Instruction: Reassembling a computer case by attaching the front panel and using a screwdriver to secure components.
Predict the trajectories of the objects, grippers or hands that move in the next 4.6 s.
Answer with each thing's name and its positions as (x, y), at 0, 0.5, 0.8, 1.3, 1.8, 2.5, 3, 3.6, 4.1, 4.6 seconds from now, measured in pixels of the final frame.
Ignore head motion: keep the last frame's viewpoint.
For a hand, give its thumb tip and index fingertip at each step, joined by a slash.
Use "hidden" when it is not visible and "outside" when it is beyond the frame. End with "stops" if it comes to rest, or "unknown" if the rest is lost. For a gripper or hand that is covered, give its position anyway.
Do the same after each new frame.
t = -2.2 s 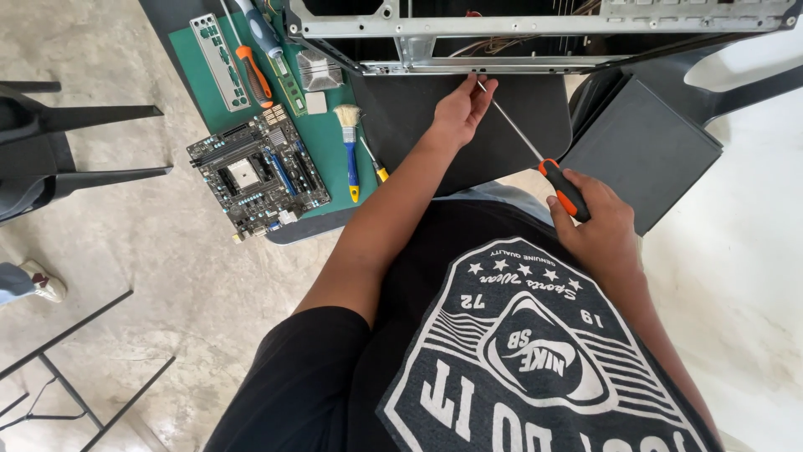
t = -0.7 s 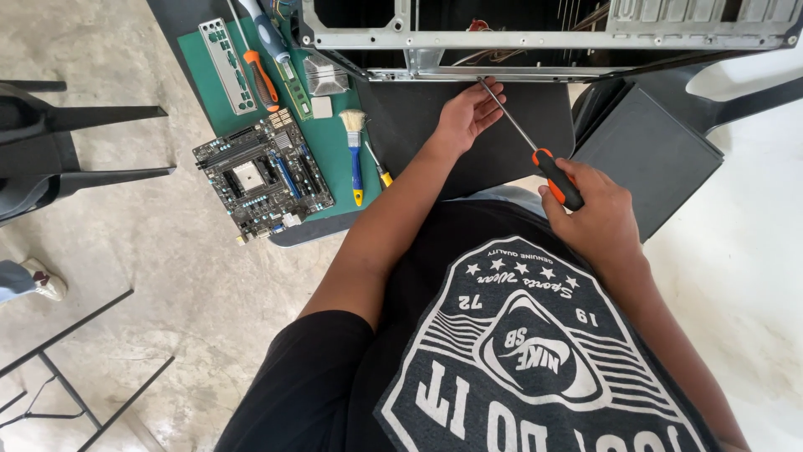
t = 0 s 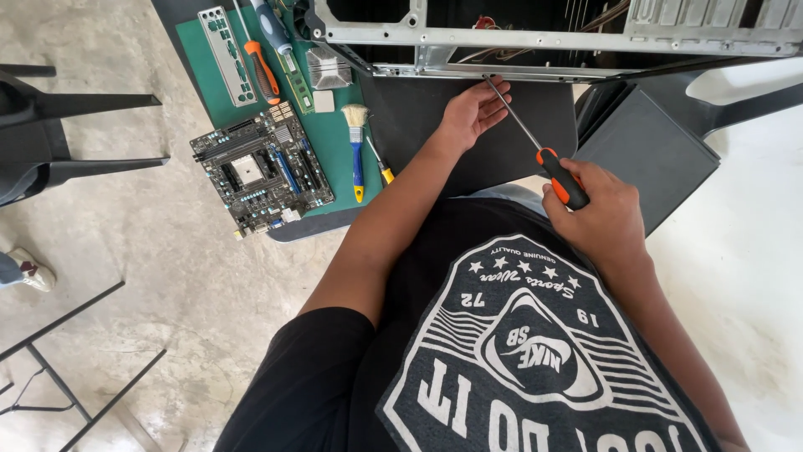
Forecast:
large screwdriver with black and orange handle: (548, 158) (549, 150) (548, 120) (559, 113) (564, 111) (556, 109) (556, 105) (546, 104) (539, 99) (539, 90)
left hand: (493, 90)/(501, 79) (493, 87)/(501, 79) (484, 92)/(495, 78) (467, 97)/(475, 90) (480, 82)/(484, 75) (482, 77)/(480, 82) (483, 75)/(479, 85) (482, 77)/(477, 82) stops
right hand: (553, 189)/(565, 166) (548, 177)/(571, 150) (548, 143)/(571, 124) (562, 131)/(583, 115) (566, 132)/(588, 113) (558, 129)/(578, 113) (555, 123)/(577, 105) (542, 123)/(562, 102) (538, 120)/(555, 91) (530, 103)/(553, 85)

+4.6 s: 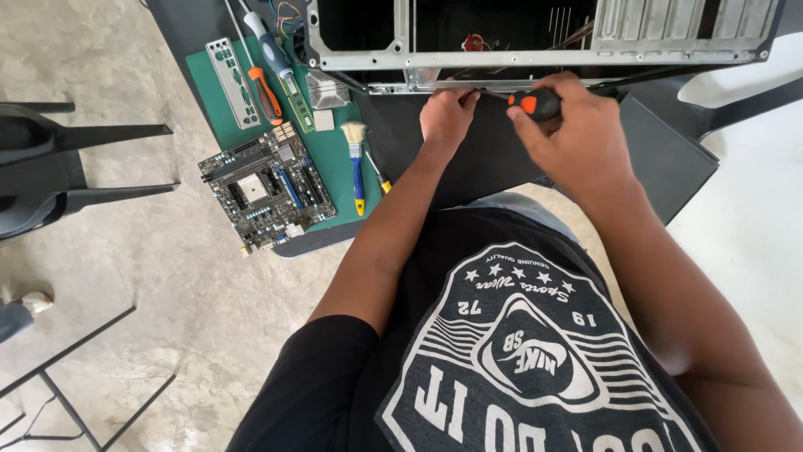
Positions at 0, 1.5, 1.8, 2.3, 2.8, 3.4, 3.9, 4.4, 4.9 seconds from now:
large screwdriver with black and orange handle: (524, 100) (508, 96) (515, 96) (505, 59) (496, 75) (491, 73) (467, 68) (480, 64) (484, 71)
left hand: (474, 95)/(475, 95) (479, 93)/(489, 84) (479, 83)/(495, 79) (476, 71)/(494, 53) (472, 79)/(490, 66) (467, 78)/(490, 71) (465, 73)/(480, 66) (470, 76)/(481, 60) (460, 76)/(479, 60)
right hand: (517, 112)/(537, 95) (489, 113)/(501, 78) (475, 98)/(521, 81) (477, 83)/(495, 57) (473, 99)/(473, 59) (465, 104)/(471, 54) (437, 91)/(476, 55) (452, 82)/(480, 63) (460, 92)/(459, 63)

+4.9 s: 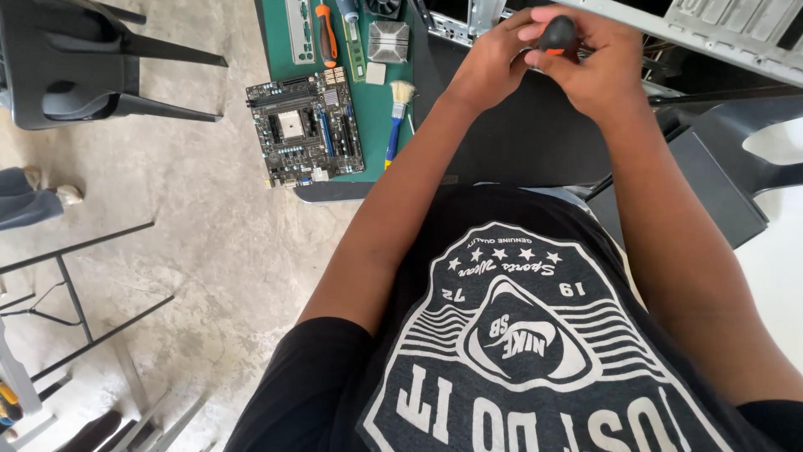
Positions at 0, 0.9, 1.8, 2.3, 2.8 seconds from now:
right hand: (525, 56)/(532, 22) (535, 57)/(550, 36) (521, 50)/(539, 26) (521, 46)/(557, 30) (521, 48)/(553, 28)

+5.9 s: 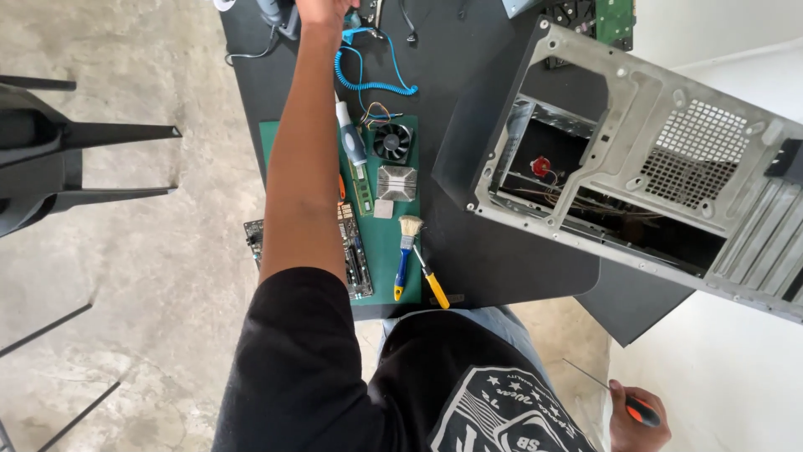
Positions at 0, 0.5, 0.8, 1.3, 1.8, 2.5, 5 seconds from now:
large screwdriver with black and orange handle: (626, 401) (616, 398) (617, 400) (617, 394) (612, 386) (613, 386) hidden
right hand: (615, 379)/(621, 393) (603, 376)/(609, 391) (604, 381)/(610, 395) (605, 375)/(611, 390) (599, 368)/(602, 384) (600, 366)/(605, 381) unknown

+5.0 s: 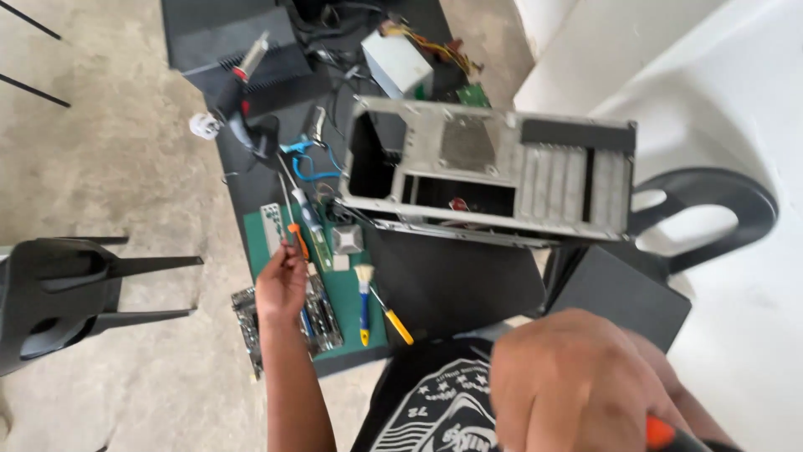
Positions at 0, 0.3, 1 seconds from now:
left hand: (284, 250)/(287, 244) (309, 285)/(312, 274) (404, 306)/(409, 305)

